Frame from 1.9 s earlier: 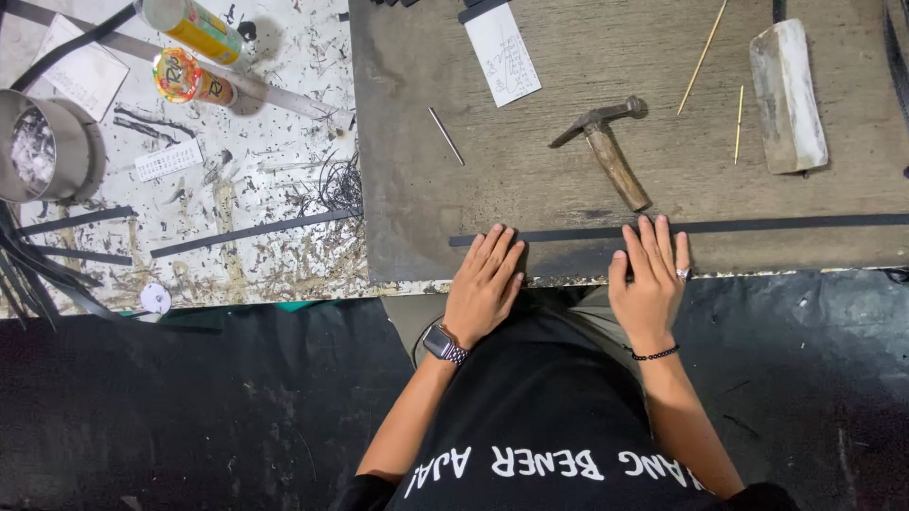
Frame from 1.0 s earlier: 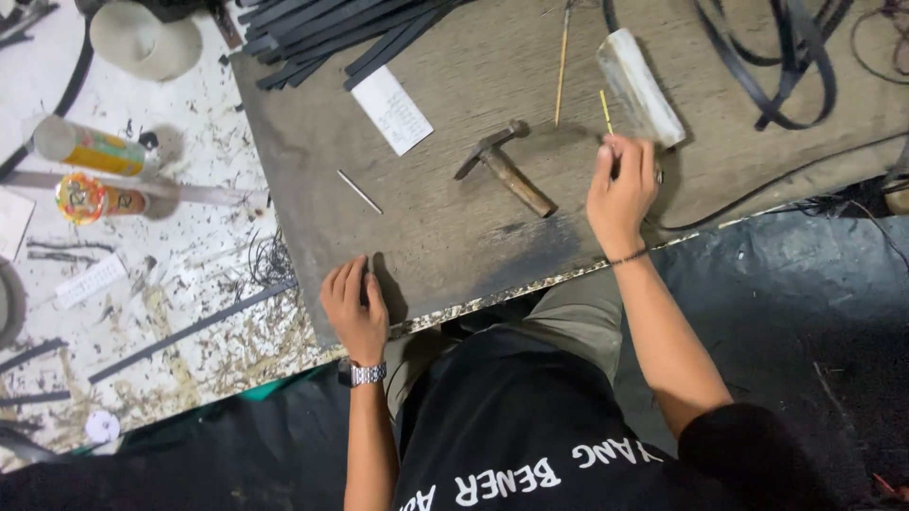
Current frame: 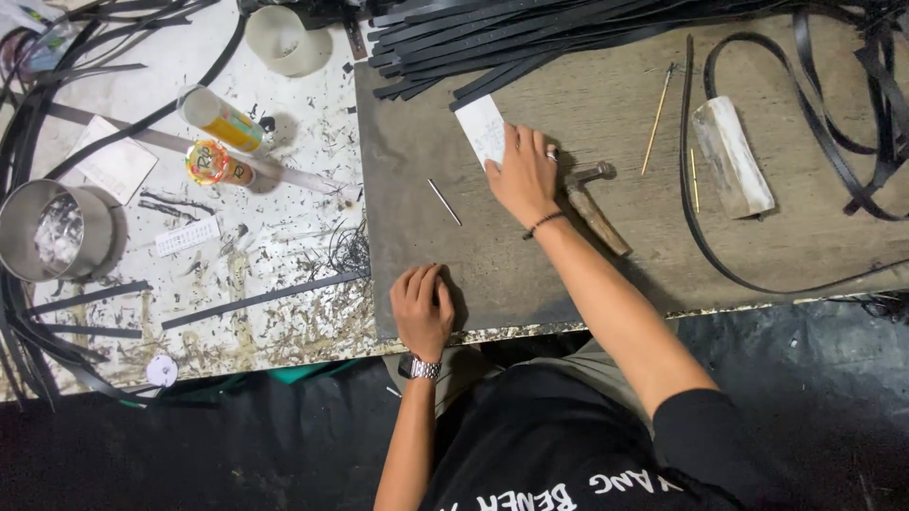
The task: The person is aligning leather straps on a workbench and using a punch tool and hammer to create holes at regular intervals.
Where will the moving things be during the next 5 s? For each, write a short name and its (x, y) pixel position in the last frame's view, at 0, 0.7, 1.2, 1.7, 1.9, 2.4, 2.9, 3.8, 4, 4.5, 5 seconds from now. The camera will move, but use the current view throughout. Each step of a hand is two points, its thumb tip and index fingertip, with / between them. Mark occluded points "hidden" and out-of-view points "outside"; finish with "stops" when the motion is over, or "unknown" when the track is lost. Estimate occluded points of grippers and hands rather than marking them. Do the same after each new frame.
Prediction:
white handwritten paper note: (484, 131) (486, 127) (600, 217) (587, 129) (641, 106) (599, 219) (579, 217) (391, 413) (492, 189) (402, 354) (423, 371)
thin metal punch tool: (445, 202) (443, 204) (444, 214) (442, 212) (435, 208) (427, 205) (391, 195) (401, 192) (401, 191) (403, 192) (408, 200)
wooden-handled hammer: (589, 212) (589, 212) (592, 200) (580, 146) (590, 135) stops
left hand: (438, 279)/(437, 266) (432, 214)/(445, 201) (444, 208)/(442, 211) (438, 208)/(435, 211) (433, 206)/(429, 207) (416, 204)/(423, 205) (373, 198)/(391, 199) (392, 191)/(404, 195) (392, 191)/(404, 196) (394, 192)/(406, 197) (401, 195)/(407, 188)
right hand: (488, 162)/(505, 130) (488, 165)/(513, 122) (608, 238)/(616, 245) (595, 151)/(611, 159) (649, 139)/(662, 126) (607, 261)/(600, 240) (582, 256)/(580, 232) (426, 398)/(431, 399) (519, 222)/(518, 228) (438, 343)/(441, 348) (447, 367)/(444, 371)

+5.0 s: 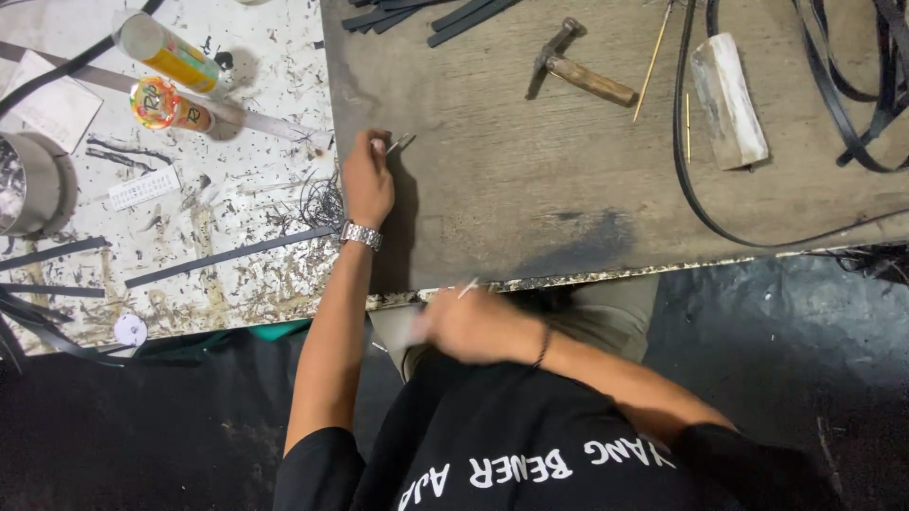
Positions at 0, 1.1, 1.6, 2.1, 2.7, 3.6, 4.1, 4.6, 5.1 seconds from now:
white handwritten paper note: (405, 329) (425, 102) stops
thin metal punch tool: (386, 150) hidden hidden (523, 224) (509, 221) (503, 238) (495, 219) (481, 243) (477, 236)
long black leather strap: (753, 244) (753, 244) (751, 240) (711, 226) (693, 229) (677, 242) (660, 226) (684, 218) (698, 213)
left hand: (378, 144)/(385, 137) (418, 165)/(407, 147) (414, 154)/(392, 132) (536, 242)/(544, 209) (513, 223)/(511, 216) (503, 236)/(508, 228) (499, 221)/(489, 217) (485, 245)/(481, 236) (483, 238)/(478, 232)
right hand: (429, 326)/(426, 329) (511, 190)/(510, 175) (683, 182)/(689, 180) (623, 236)/(607, 239) (618, 230)/(610, 229) (613, 248)/(617, 238) (613, 212)/(618, 200) (646, 211)/(681, 191) (674, 203)/(703, 189)

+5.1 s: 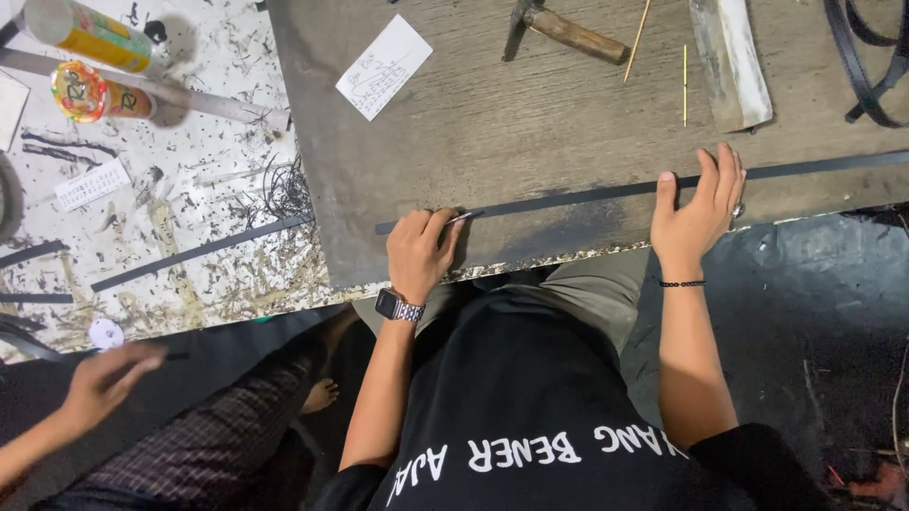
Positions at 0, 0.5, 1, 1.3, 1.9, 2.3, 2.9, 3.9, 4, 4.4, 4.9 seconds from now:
left hand: (459, 221)/(454, 215) (448, 219)/(442, 213) (447, 213)/(443, 210) (444, 212)/(439, 209) (443, 212)/(439, 208) (445, 212)/(441, 208) (446, 209)/(443, 209) (446, 210)/(445, 211) (446, 210)/(445, 212) (446, 211)/(447, 212) (456, 218)/(452, 218)
right hand: (666, 171)/(698, 154) (666, 172)/(697, 155) (678, 171)/(696, 155) (677, 172)/(696, 154) (678, 171)/(696, 153) (679, 172)/(698, 154) (683, 172)/(696, 152) (686, 173)/(696, 155) stops

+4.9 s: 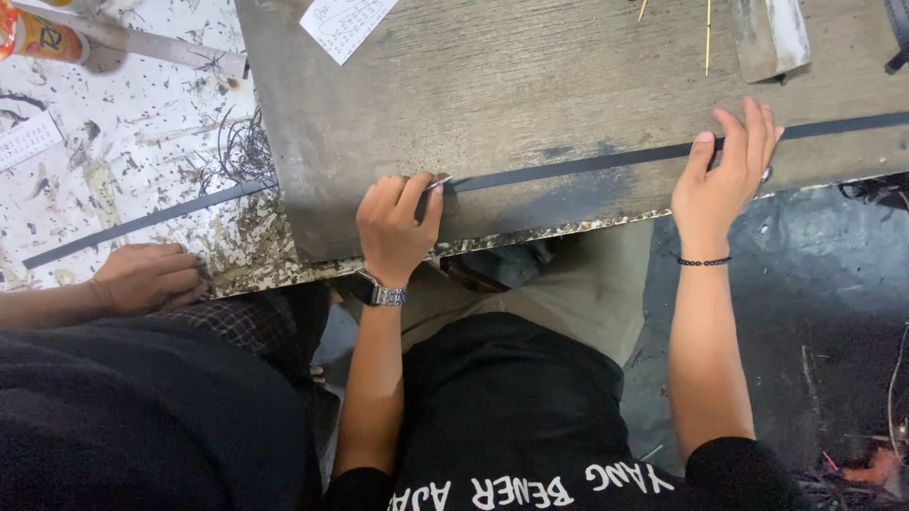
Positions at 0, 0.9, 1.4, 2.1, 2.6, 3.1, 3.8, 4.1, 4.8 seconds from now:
thin metal punch tool: (429, 186) (430, 180) (424, 183) (371, 161) (332, 144) (334, 149) (338, 129) (342, 144) (342, 157)
left hand: (437, 182)/(433, 182) (434, 179)/(431, 177) (426, 186)/(425, 183) (338, 182)/(358, 168) (354, 156)/(333, 135) (349, 157)/(341, 142) (358, 148)/(338, 119) (357, 156)/(350, 135) (369, 178)/(326, 129)
right hand: (712, 134)/(713, 113) (702, 129)/(713, 117) (702, 133)/(744, 109) (692, 153)/(727, 117) (551, 150)/(591, 92) (535, 159)/(558, 104) (536, 148)/(556, 99) (549, 146)/(565, 105) (542, 159)/(560, 117)

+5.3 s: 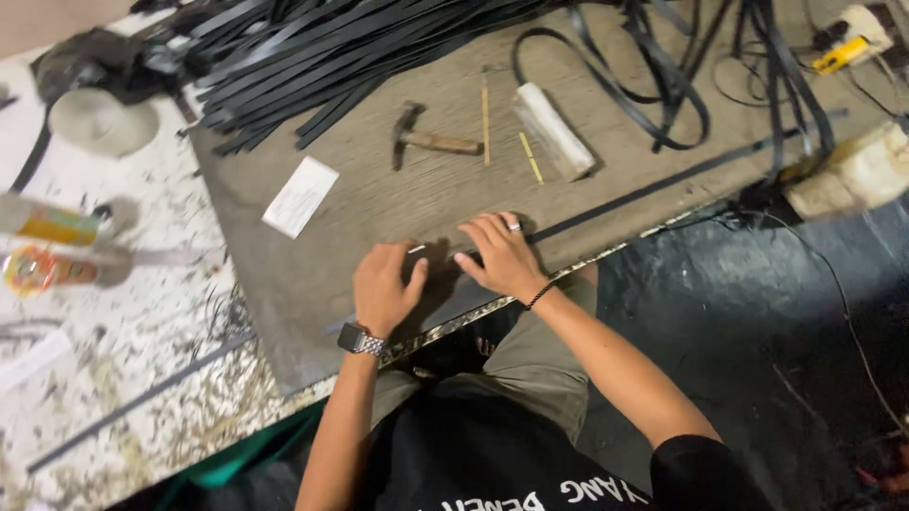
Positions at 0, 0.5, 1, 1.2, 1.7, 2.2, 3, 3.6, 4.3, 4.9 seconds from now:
thin metal punch tool: (411, 251) (437, 260) (432, 263) (434, 263) (430, 251) (427, 268) (450, 202) (438, 193) stops
black leather strap with punched holes: (656, 135) (656, 135) (656, 135) (656, 135) (656, 135) (656, 135) (656, 135) (644, 137) (540, 234) (513, 237)
left hand: (428, 262)/(416, 245) (442, 264)/(428, 263) (436, 261)/(428, 264) (436, 263)/(426, 264) (429, 253)/(427, 245) (419, 256)/(439, 239) (444, 205)/(454, 189) (465, 228)/(460, 205) (464, 258)/(459, 250) (283, 318)/(284, 323)
right hand: (454, 256)/(458, 228) (463, 249)/(470, 233) (460, 247)/(467, 233) (456, 245)/(464, 231) (454, 246)/(461, 221) (465, 244)/(469, 217) (608, 160)/(609, 151) (651, 141)/(650, 135) (630, 209)/(620, 212) (683, 147)/(685, 177)

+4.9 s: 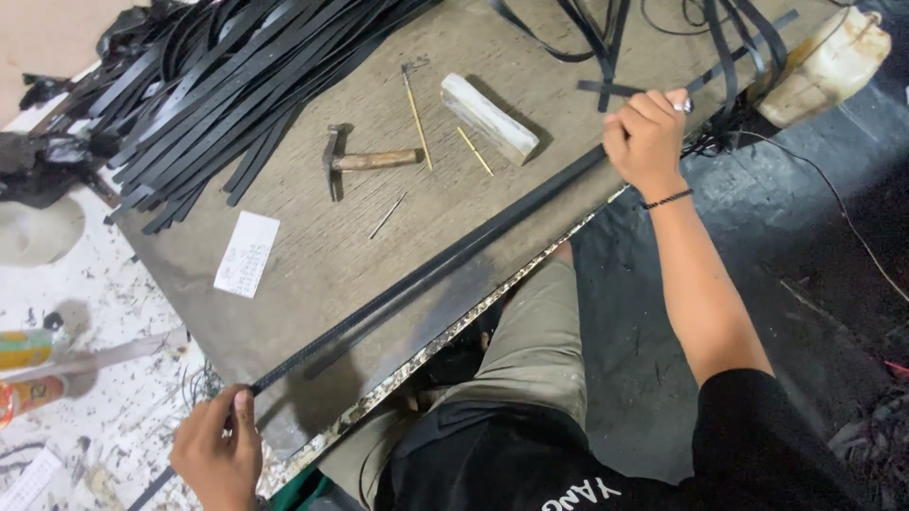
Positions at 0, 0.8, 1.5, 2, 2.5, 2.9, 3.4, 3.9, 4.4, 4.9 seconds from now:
black leather strap with punched holes: (462, 248) (474, 231) (511, 195) (512, 197) (513, 194) (519, 197) (512, 205) (494, 204) (487, 229) (483, 229)
left hand: (244, 393)/(250, 395) (232, 395)/(232, 391) (337, 336)/(327, 322) (335, 342)/(325, 324) (314, 344)/(307, 327) (352, 338)/(341, 319) (396, 309)/(395, 287) (405, 295)/(401, 278) (379, 316)/(370, 309) (376, 325)/(370, 315)
right hand: (618, 108)/(629, 138) (609, 105)/(615, 121) (564, 152)/(558, 140) (590, 132)/(588, 139) (608, 108)/(612, 129) (637, 93)/(635, 115) (644, 99)/(648, 95) (461, 246)/(451, 235) (468, 238)/(471, 243) (449, 264)/(442, 260)

